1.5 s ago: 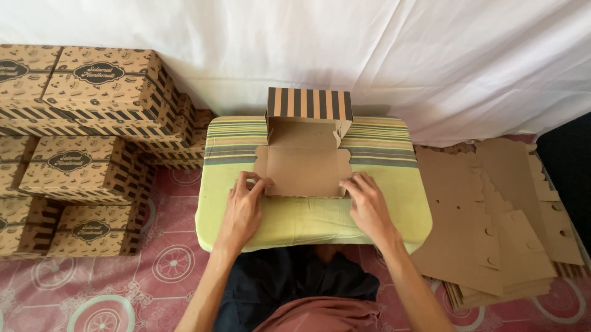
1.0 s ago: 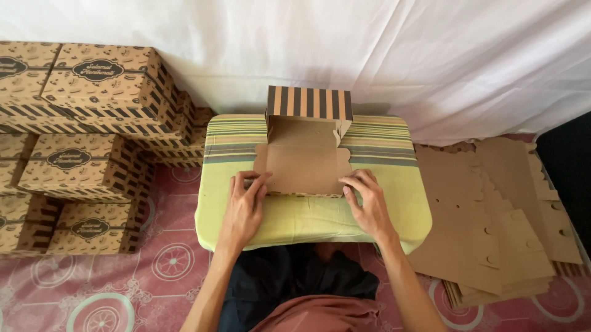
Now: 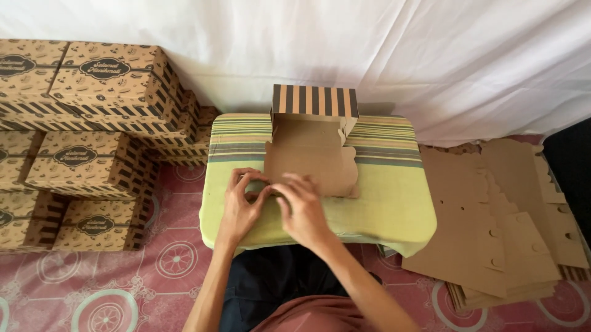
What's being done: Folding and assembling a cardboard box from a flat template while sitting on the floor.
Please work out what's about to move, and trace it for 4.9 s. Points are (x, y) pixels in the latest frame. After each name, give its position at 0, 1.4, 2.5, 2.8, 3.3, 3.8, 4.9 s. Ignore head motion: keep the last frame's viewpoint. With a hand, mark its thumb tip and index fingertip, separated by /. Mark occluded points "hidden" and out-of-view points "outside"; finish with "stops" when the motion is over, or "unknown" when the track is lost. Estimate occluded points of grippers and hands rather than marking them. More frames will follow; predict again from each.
left hand: (270, 186)/(269, 179) (268, 185)/(264, 171) (268, 187)/(264, 172) (273, 189)/(273, 181) (267, 194)/(273, 194) (283, 198)/(270, 199) (342, 199)/(343, 189)
right hand: (282, 196)/(273, 188) (271, 193)/(266, 186) (279, 186)/(275, 187) (276, 188)/(273, 187) (278, 189)/(281, 193) (355, 184)/(360, 177) (346, 192)/(349, 177)

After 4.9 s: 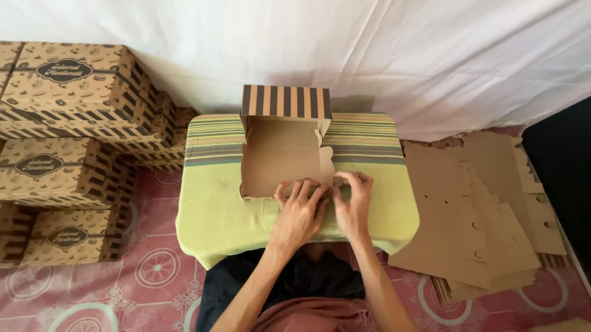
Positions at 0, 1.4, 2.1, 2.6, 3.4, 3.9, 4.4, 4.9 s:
right hand: (331, 192)/(334, 177) (329, 196)/(328, 187) (331, 196)/(329, 188) (329, 195)/(329, 187) (327, 193)/(332, 183) stops

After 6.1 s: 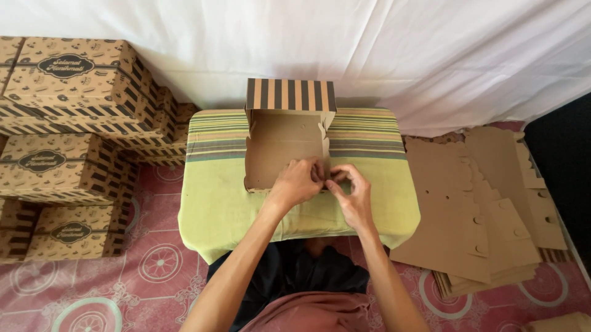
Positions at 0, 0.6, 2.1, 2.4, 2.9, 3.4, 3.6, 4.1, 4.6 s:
printed cardboard box with striped sides: (288, 139) (290, 142) (303, 144) (289, 152) (294, 145) (287, 158) (286, 155) stops
left hand: (319, 183)/(320, 181) (260, 187)/(252, 184) (230, 159)/(231, 154) (221, 156)/(218, 138) (267, 186)/(245, 144) (258, 177)/(238, 149) (257, 176)/(230, 147) (259, 180)/(251, 155) (257, 178)/(247, 175)
right hand: (324, 183)/(327, 171) (326, 188)/(325, 192) (351, 181)/(353, 182) (356, 159)/(356, 143) (344, 119)/(341, 79) (329, 169)/(313, 151) (323, 186)/(316, 162) (322, 190)/(321, 166) (315, 162)/(326, 136)

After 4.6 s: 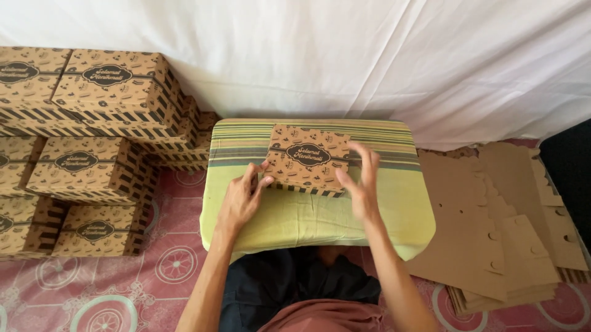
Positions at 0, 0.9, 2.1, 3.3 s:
printed cardboard box with striped sides: (307, 159) (309, 159) (177, 189) (179, 181)
left hand: (275, 180)/(266, 177) (328, 195)/(304, 171) (191, 203)/(169, 201) (194, 206)/(163, 206)
right hand: (333, 167)/(344, 143) (343, 169)/(342, 131) (335, 174)/(325, 159) (338, 169)/(333, 158)

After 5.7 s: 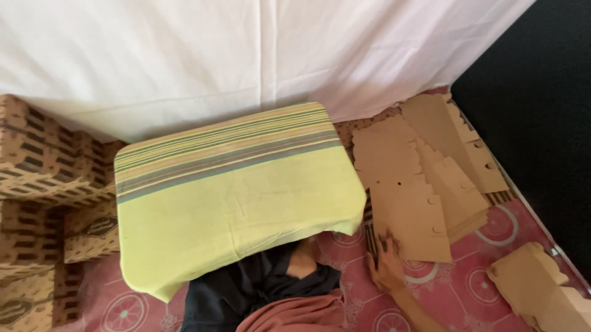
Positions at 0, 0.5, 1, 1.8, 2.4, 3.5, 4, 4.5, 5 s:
flat die-cut cardboard box template: (399, 191) (390, 190) (333, 132) (208, 205) (188, 215) (205, 205) (203, 207) (207, 205) (209, 204)
right hand: (367, 253)/(375, 234) (375, 239)/(378, 231) (338, 224)/(331, 215) (240, 249)/(241, 227) (272, 219)/(266, 187) (246, 220)/(241, 204) (244, 222)/(234, 192) (240, 217)/(236, 190) (247, 217)/(238, 190)

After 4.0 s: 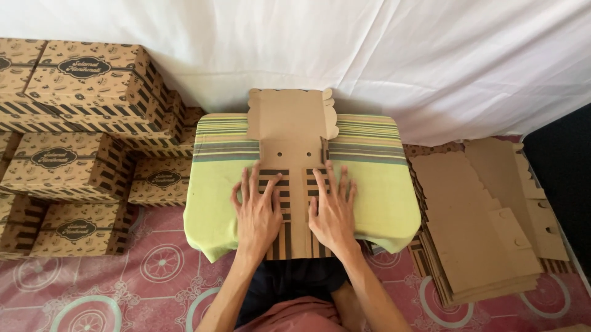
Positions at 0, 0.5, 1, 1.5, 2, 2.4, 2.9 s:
left hand: (277, 190)/(283, 178) (305, 191)/(302, 167) (319, 225)/(314, 167) (317, 211)/(313, 171) (286, 169)/(296, 148) (285, 165)/(276, 147) (292, 159)/(289, 141)
right hand: (315, 200)/(314, 170) (311, 195)/(314, 169) (317, 196)/(316, 169) (315, 194)/(318, 168) (314, 196)/(324, 163) (318, 189)/(322, 166) (328, 184)/(355, 159)

